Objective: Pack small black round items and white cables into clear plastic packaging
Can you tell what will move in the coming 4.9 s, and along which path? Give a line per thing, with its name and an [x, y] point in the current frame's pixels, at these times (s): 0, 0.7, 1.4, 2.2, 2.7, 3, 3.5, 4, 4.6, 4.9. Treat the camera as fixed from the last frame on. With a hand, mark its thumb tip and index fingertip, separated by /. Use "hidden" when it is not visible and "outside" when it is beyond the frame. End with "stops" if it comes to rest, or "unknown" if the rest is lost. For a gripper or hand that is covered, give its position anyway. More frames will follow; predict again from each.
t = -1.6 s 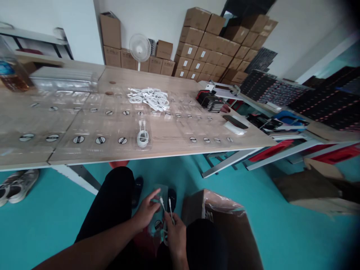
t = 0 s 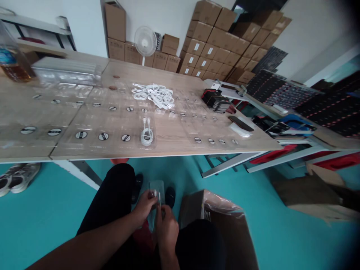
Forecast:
coiled white cable: [155, 212] [156, 218] [154, 213] [153, 216] [151, 221] [158, 212] [158, 211] [171, 182] [148, 128] [149, 130]
clear plastic tray with round sticker: [156, 201] [157, 207] [151, 206] [153, 209] [152, 214] [158, 206] [158, 205] [172, 179] [148, 127] [149, 128]
left hand: [161, 196]/[157, 195] [162, 203]/[161, 200] [153, 186]/[151, 191] [159, 193]/[156, 197] unknown
right hand: [160, 206]/[158, 207] [162, 209]/[158, 215] [157, 221]/[162, 211] [157, 212]/[156, 211] [154, 213]/[153, 211] [159, 215]/[157, 212] [160, 215]/[163, 208] [161, 196]/[179, 179] [145, 131]/[155, 126] [165, 131]/[164, 131]

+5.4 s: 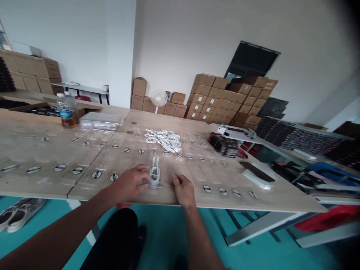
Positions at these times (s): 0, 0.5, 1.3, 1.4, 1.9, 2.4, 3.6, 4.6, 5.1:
coiled white cable: hidden hidden [194, 175] [190, 212] outside outside outside outside outside
left hand: [147, 184]/[150, 183] [158, 143]/[160, 140] [195, 179]/[193, 185] [191, 213]/[193, 216] outside outside outside outside outside
right hand: [174, 175]/[171, 177] [177, 177]/[173, 178] [189, 177]/[180, 183] [206, 197]/[186, 192] outside outside outside outside outside

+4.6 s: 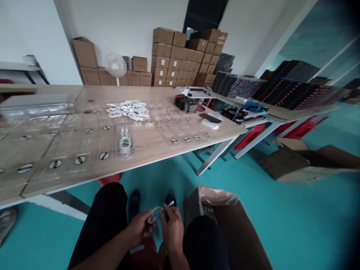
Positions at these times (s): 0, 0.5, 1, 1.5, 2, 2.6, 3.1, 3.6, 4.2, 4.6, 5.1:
coiled white cable: [157, 214] [166, 216] [168, 215] [181, 218] [170, 214] [169, 220] [160, 231] [156, 226] [152, 230] [150, 229] [147, 222]
clear plastic tray with round sticker: [170, 134] [170, 134] [172, 137] [170, 184] [157, 209] [150, 212] [152, 214] [149, 216] [149, 215] [147, 216] [145, 214]
left hand: [152, 206]/[149, 220] [160, 211]/[160, 225] [177, 153]/[183, 146] [174, 213]/[179, 215] [154, 208]/[150, 194] [151, 205]/[145, 191] [155, 205]/[157, 207] [152, 204]/[152, 209] [151, 206]/[151, 205] [150, 202]/[148, 208] [147, 201]/[145, 207]
right hand: [162, 210]/[163, 206] [171, 207]/[167, 202] [168, 211]/[167, 211] [183, 207]/[178, 206] [162, 214]/[166, 214] [167, 209]/[167, 214] [158, 215]/[157, 223] [156, 214]/[156, 222] [150, 213]/[151, 224] [148, 212]/[149, 222] [147, 215]/[146, 218]

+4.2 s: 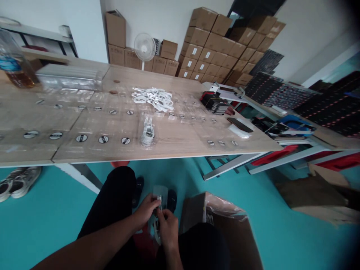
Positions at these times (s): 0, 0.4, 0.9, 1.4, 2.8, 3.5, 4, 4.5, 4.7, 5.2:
coiled white cable: [157, 224] [156, 222] [154, 214] [155, 214] [155, 225] [155, 214] [153, 217] [152, 224] [151, 224] [148, 229]
clear plastic tray with round sticker: [159, 209] [157, 210] [154, 206] [154, 205] [156, 214] [153, 209] [152, 210] [154, 216] [153, 216] [150, 221]
left hand: [160, 200]/[160, 199] [161, 197]/[157, 201] [156, 194]/[154, 199] [157, 193]/[154, 194] [164, 201]/[161, 202] [153, 189]/[152, 190] [159, 192]/[157, 194] unknown
right hand: [158, 207]/[157, 217] [157, 205]/[156, 214] [155, 207]/[153, 210] [161, 205]/[158, 206] [159, 209]/[157, 215] [158, 217]/[161, 211] [154, 220]/[156, 206] [154, 213]/[152, 211] [153, 214]/[152, 210] [149, 217]/[152, 210]

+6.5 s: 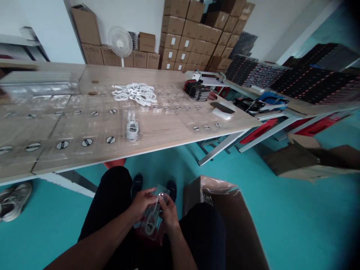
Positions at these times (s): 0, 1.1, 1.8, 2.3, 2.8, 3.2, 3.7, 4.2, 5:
coiled white cable: [152, 219] [153, 202] [149, 206] [148, 228] [151, 235] [150, 236] [149, 237] [148, 234] [151, 228]
clear plastic tray with round sticker: [154, 214] [154, 195] [149, 200] [150, 221] [155, 229] [154, 230] [154, 230] [153, 225] [154, 221]
left hand: [159, 197]/[157, 188] [156, 195]/[155, 181] [153, 186]/[152, 184] [158, 209]/[159, 207] unknown

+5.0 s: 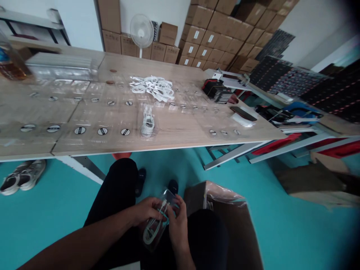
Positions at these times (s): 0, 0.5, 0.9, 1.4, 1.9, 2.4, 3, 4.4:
coiled white cable: [154, 226] [156, 208] [156, 206] [157, 207] [157, 219] [155, 217] [154, 216] [148, 114]
clear plastic tray with round sticker: [158, 220] [157, 202] [157, 201] [158, 200] [159, 213] [157, 211] [156, 210] [147, 112]
left hand: [164, 218]/[170, 209] [160, 193]/[163, 188] [157, 189]/[161, 185] [158, 189]/[161, 185] [162, 198]/[162, 190] [159, 194]/[157, 186] [159, 194]/[157, 187] [153, 183]/[155, 184]
right hand: [170, 202]/[175, 194] [167, 205]/[164, 196] [162, 208]/[159, 198] [163, 206]/[162, 198] [165, 196]/[166, 192] [163, 193]/[164, 190] [162, 191]/[161, 189] [140, 118]/[153, 115]

